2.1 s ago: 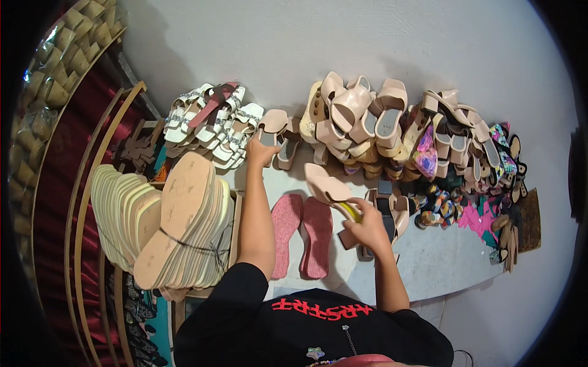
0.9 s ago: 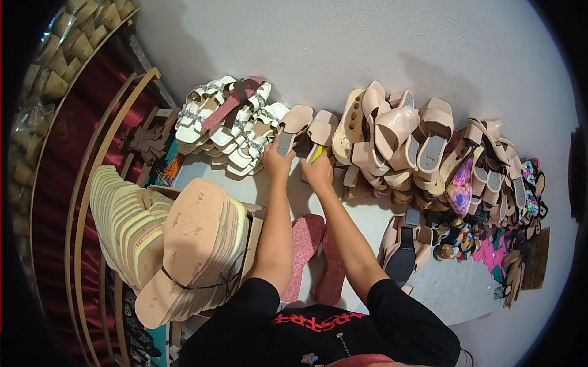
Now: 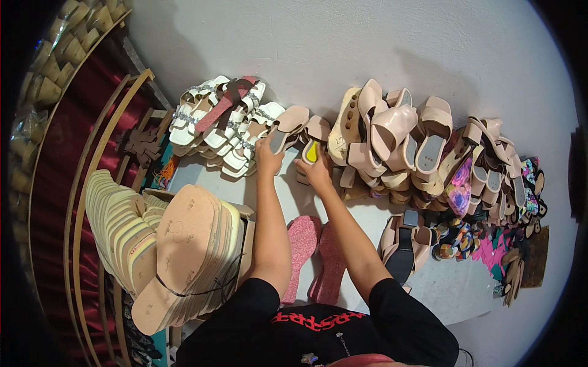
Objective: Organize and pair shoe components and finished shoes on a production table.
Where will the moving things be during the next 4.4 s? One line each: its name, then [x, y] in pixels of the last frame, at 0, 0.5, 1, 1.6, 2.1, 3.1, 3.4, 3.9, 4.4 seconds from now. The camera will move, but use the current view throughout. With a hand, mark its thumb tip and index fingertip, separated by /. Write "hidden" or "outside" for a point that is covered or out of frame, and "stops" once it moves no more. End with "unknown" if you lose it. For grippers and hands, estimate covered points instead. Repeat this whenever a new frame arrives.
beige heeled mule with yellow insole: [314, 140] [320, 144] [320, 150] [325, 177] stops
beige heeled mule with grey insole: [402, 250] [402, 250] [402, 250] [402, 254] [414, 268] [370, 234] [319, 187] [315, 134] [320, 137]
beige heeled mule with grey insole: [422, 244] [422, 244] [422, 244] [422, 244] [422, 244] [420, 251] [437, 238] [382, 164] [364, 144]
left hand: [283, 153]/[273, 136] [287, 169]/[268, 159] [294, 175]/[272, 166] [376, 252]/[385, 243] [385, 247]/[404, 234] [345, 258]/[352, 232] [314, 211]/[314, 193] [310, 141]/[307, 143] [310, 132]/[314, 135]
right hand: [296, 162]/[320, 148] [301, 176]/[329, 167] [309, 188]/[323, 175] [381, 267]/[414, 257] [410, 277]/[419, 261] [412, 274]/[410, 274] [424, 269]/[418, 265] [382, 216]/[376, 202] [370, 186]/[361, 173]

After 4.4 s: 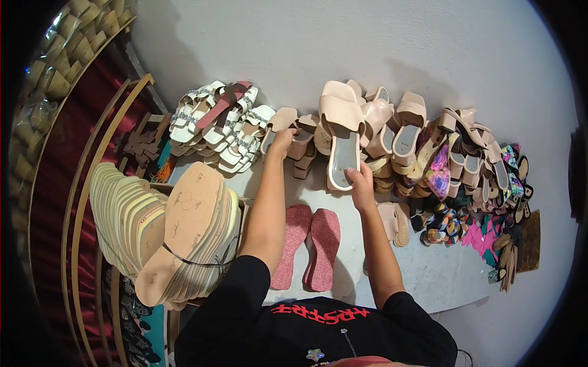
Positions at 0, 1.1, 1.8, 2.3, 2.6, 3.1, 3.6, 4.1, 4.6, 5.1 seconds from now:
beige heeled mule with grey insole: [342, 133] [303, 127] [315, 116] [278, 122] [277, 120] [278, 123] [279, 136] stops
beige heeled mule with grey insole: [386, 222] [386, 222] [386, 222] [386, 222] [386, 222] [386, 222] [381, 231] [378, 230] [389, 204] [280, 108]
left hand: [295, 130]/[298, 133] [292, 129]/[302, 135] [296, 130]/[304, 136] [255, 138]/[270, 132] [258, 131]/[262, 126] [275, 131]/[263, 133] [307, 174]/[285, 170] [372, 247]/[364, 237] [367, 223]/[366, 211] [297, 142]/[276, 121]
right hand: [349, 169]/[341, 159] [308, 160]/[306, 144] [320, 153]/[318, 138] [294, 140]/[289, 143] [276, 131]/[272, 136] [309, 173]/[309, 163] [380, 229]/[396, 225] [368, 249]/[386, 246] [351, 245]/[383, 220] [283, 170]/[294, 118]

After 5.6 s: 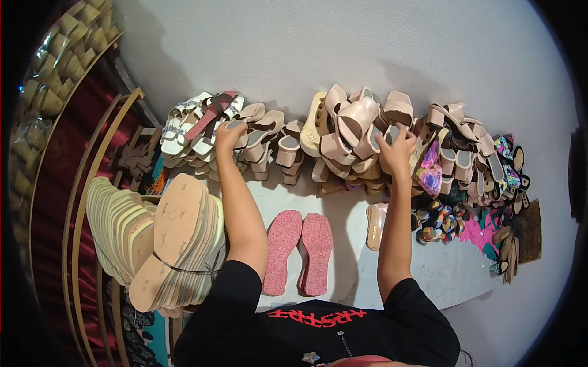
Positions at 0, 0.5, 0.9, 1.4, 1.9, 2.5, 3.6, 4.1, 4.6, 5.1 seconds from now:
beige heeled mule with grey insole: [243, 121] [236, 118] [233, 121] [237, 128] [228, 134] stops
beige heeled mule with grey insole: [396, 121] [395, 124] [390, 97] [262, 114] [255, 122] stops
beige heeled mule with grey insole: [352, 125] [352, 125] [352, 125] [352, 125] [352, 125] [353, 119] [275, 129] [373, 118] [404, 131] [364, 126]
beige heeled mule with grey insole: [335, 101] [335, 101] [335, 101] [335, 101] [335, 101] [335, 101] [335, 101] [335, 101] [334, 116] [264, 98]
left hand: [245, 126]/[238, 124] [241, 126]/[218, 123] [235, 133]/[219, 129] [228, 131]/[222, 126] [233, 129]/[210, 139] [326, 141]/[318, 130] [285, 177]/[285, 149] [323, 144]/[324, 126] [341, 145]/[336, 130] [269, 126]/[258, 119]
right hand: [376, 137]/[399, 124] [380, 142]/[399, 133] [366, 131]/[393, 112] [240, 127]/[257, 115] [252, 134]/[264, 115] [357, 120]/[376, 109] [287, 165]/[285, 144] [351, 141]/[365, 129] [387, 142]/[396, 133] [350, 149]/[358, 131]

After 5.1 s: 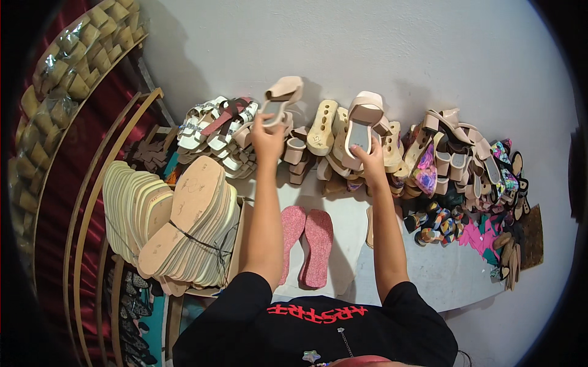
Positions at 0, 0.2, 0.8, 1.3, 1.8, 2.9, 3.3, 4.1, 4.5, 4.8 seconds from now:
beige heeled mule with grey insole: [362, 125] [342, 119] [265, 104] [292, 106] [295, 121] [299, 125] stops
beige heeled mule with grey insole: [278, 102] [254, 107] [241, 111] [245, 107] [249, 108] [248, 108] [249, 109] [247, 118] stops
beige heeled mule with grey insole: [371, 134] [371, 134] [371, 134] [371, 134] [371, 134] [343, 109] [278, 102] stops
left hand: [281, 126]/[273, 119] [256, 120]/[246, 116] [246, 119]/[232, 114] [249, 119]/[236, 116] [251, 121]/[238, 117] [251, 119]/[235, 114] [253, 113]/[230, 109] [314, 159]/[310, 149] [342, 182]/[339, 165] [347, 171]/[350, 153]
right hand: [352, 147]/[359, 133] [332, 143]/[341, 128] [253, 117]/[260, 112] [286, 124]/[291, 113] [290, 127]/[294, 131] [336, 125]/[354, 114] [261, 114]/[279, 100] [370, 174]/[385, 164] [356, 162]/[374, 162] [356, 157]/[368, 160]

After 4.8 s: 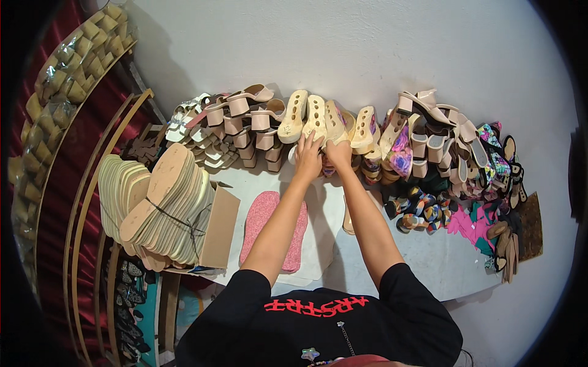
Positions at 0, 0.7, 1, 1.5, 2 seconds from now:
cream wedge sole with holes: [335, 123] [335, 124] [337, 124] [367, 112] [370, 112]
left hand: [319, 156]/[321, 138] [318, 148]/[319, 139] [314, 144]/[314, 135] [308, 141]/[306, 131] [307, 156]/[303, 141]
right hand: [329, 143]/[343, 145] [329, 141]/[341, 146] [339, 137]/[338, 144] [376, 127]/[365, 130] [377, 132]/[371, 137]

